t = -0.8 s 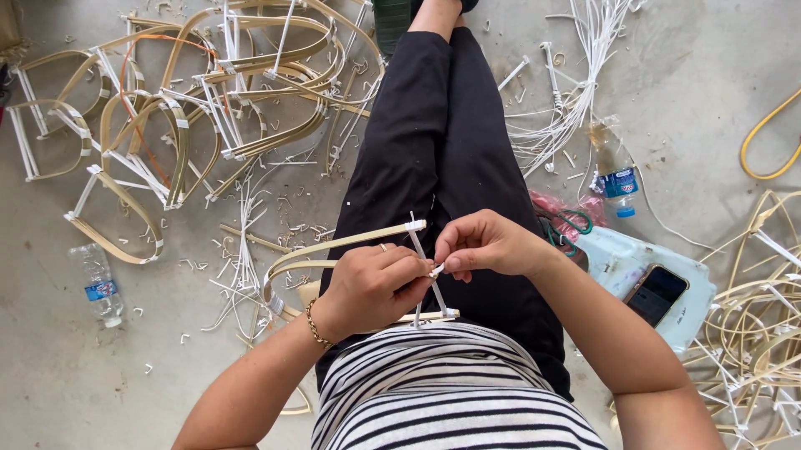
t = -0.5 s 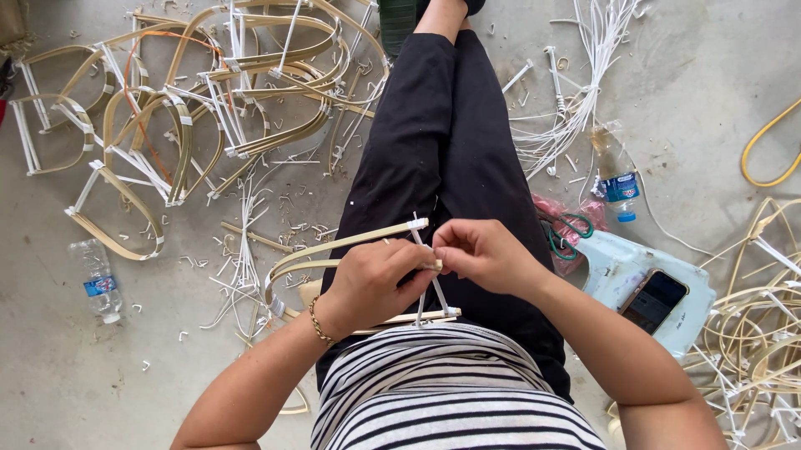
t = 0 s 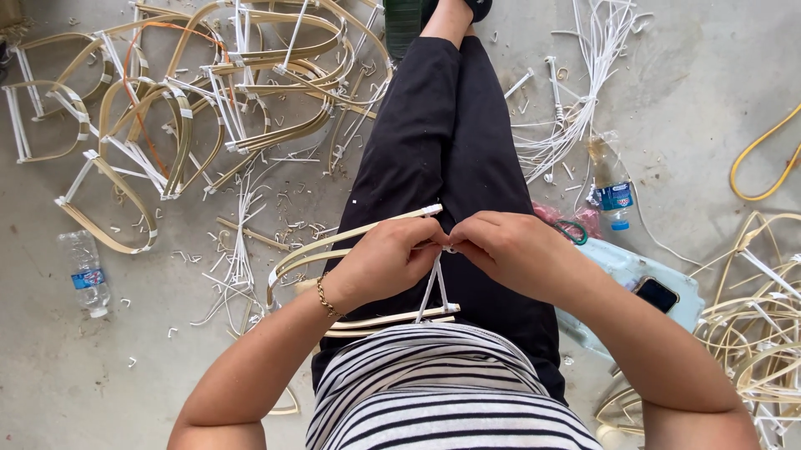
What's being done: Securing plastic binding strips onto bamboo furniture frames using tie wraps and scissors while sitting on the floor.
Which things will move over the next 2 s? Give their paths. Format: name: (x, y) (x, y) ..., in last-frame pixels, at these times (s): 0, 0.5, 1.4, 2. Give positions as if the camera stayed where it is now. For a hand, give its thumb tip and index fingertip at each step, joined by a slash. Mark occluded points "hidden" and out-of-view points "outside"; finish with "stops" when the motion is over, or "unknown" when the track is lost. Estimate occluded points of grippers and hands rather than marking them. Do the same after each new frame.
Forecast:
left hand: (438, 248)/(443, 244) (441, 253)/(434, 243) (434, 248)/(437, 232) (428, 233)/(442, 222)
right hand: (459, 252)/(457, 239) (457, 249)/(450, 233) (461, 250)/(447, 237) (441, 238)/(430, 227)

